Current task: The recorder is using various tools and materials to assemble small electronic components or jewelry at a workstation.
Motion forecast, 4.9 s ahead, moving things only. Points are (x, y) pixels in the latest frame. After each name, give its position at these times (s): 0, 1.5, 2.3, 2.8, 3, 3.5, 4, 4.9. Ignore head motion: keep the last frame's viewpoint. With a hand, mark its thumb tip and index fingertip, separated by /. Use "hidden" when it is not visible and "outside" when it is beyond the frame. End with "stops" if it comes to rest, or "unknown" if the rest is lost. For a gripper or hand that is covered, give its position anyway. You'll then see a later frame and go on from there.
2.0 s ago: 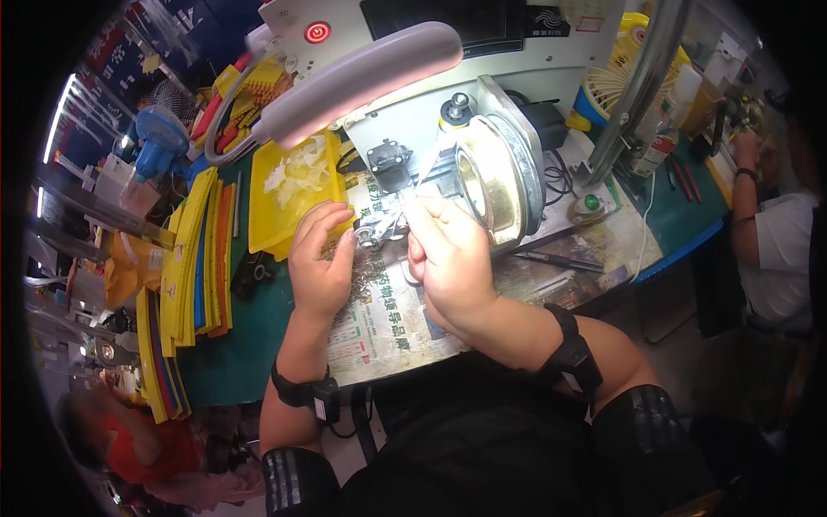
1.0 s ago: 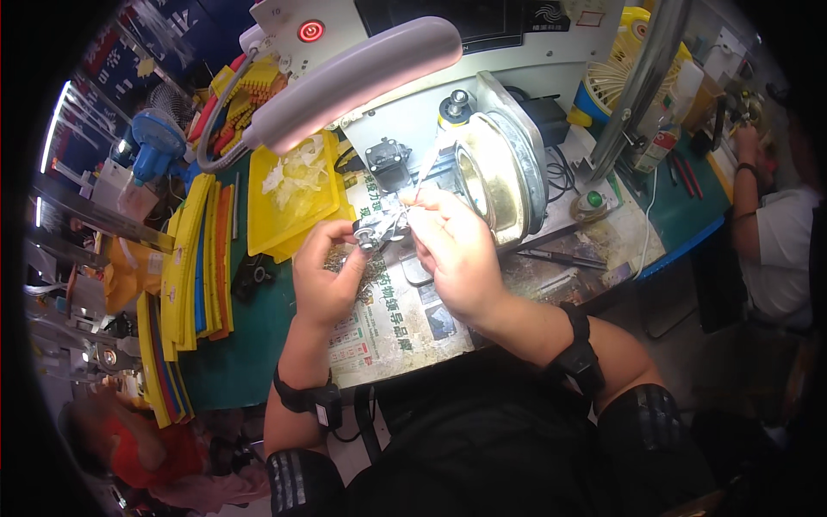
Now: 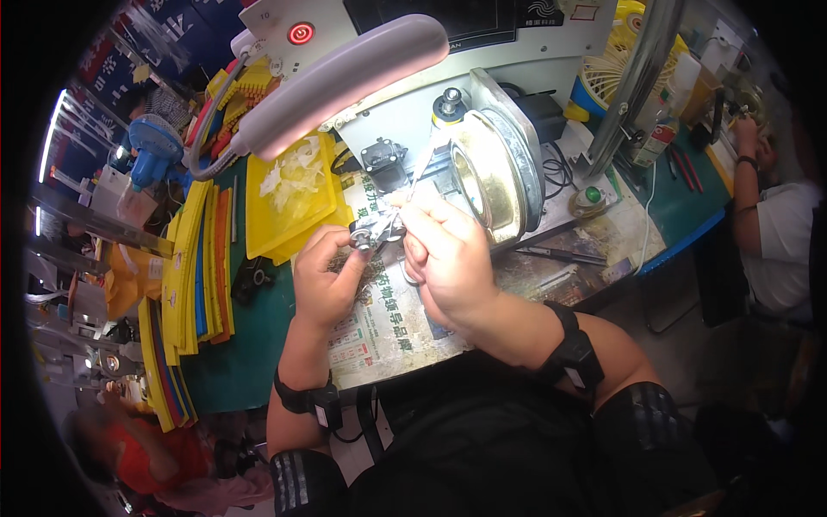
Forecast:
small thread-wrapped metal hook: hidden hidden hidden (440, 275) (435, 257) (432, 256) (433, 256) (428, 252)
left hand: (363, 252)/(357, 244) (364, 254)/(358, 246) (392, 246)/(385, 248) (415, 295)/(408, 274) (431, 268)/(423, 259) (425, 259)/(419, 259) (425, 260)/(420, 259) (414, 258)/(414, 252)
right hand: (404, 212)/(386, 202) (410, 210)/(404, 214) (413, 206)/(410, 213) (451, 265)/(446, 271) (445, 252)/(439, 262) (446, 250)/(438, 263) (449, 247)/(435, 263) (693, 106)/(693, 106)

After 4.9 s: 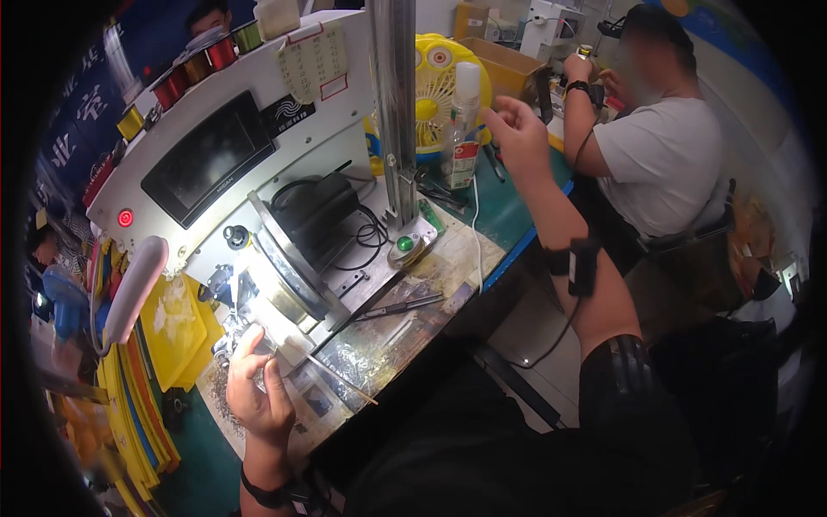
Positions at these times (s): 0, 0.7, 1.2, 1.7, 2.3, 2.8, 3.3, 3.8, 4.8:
small thread-wrapped metal hook: (275, 352) (287, 347) (290, 350) (289, 351) (281, 359) (277, 355) (284, 350) (290, 350) (293, 351)
translucent white glue bottle: (467, 87) (349, 289) (285, 315) (283, 317) (506, 139) (473, 64) (456, 89) stops
slim dark utility knife: (402, 306) (402, 306) (402, 306) (402, 306) (402, 306) (402, 306) (404, 305) (400, 301) (267, 331)
left hand: (268, 360)/(265, 356) (282, 355)/(276, 356) (282, 359)/(277, 358) (281, 360)/(276, 358) (276, 365)/(273, 364) (267, 366)/(268, 365) (279, 356)/(274, 356) (286, 359)/(279, 358) (289, 358)/(281, 358)
right hand: (485, 107)/(491, 105) (396, 277)/(386, 222) (301, 340)/(296, 288) (295, 350)/(297, 287) (525, 125)/(521, 101) (467, 54)/(481, 51) (425, 304)/(421, 288) (420, 292)/(413, 281) (287, 327)/(294, 301)

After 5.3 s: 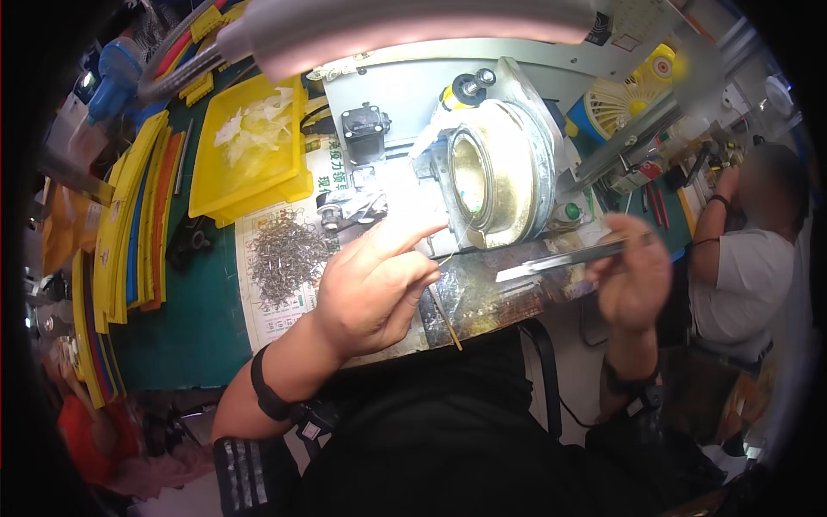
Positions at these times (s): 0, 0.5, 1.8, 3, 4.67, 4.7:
small thread-wrapped metal hook: (443, 260) (418, 256) hidden (424, 260) (447, 298) (448, 295)
slim dark utility knife: (575, 257) (531, 261) stops
left hand: (433, 271)/(430, 264) (406, 259)/(403, 258) (501, 313)/(503, 318) (410, 279)/(407, 264) (429, 295)/(425, 298) (431, 298)/(428, 301)
right hand: (637, 237)/(610, 219) (606, 224)/(611, 202) (598, 231)/(595, 210) (477, 260)/(464, 248) outside outside

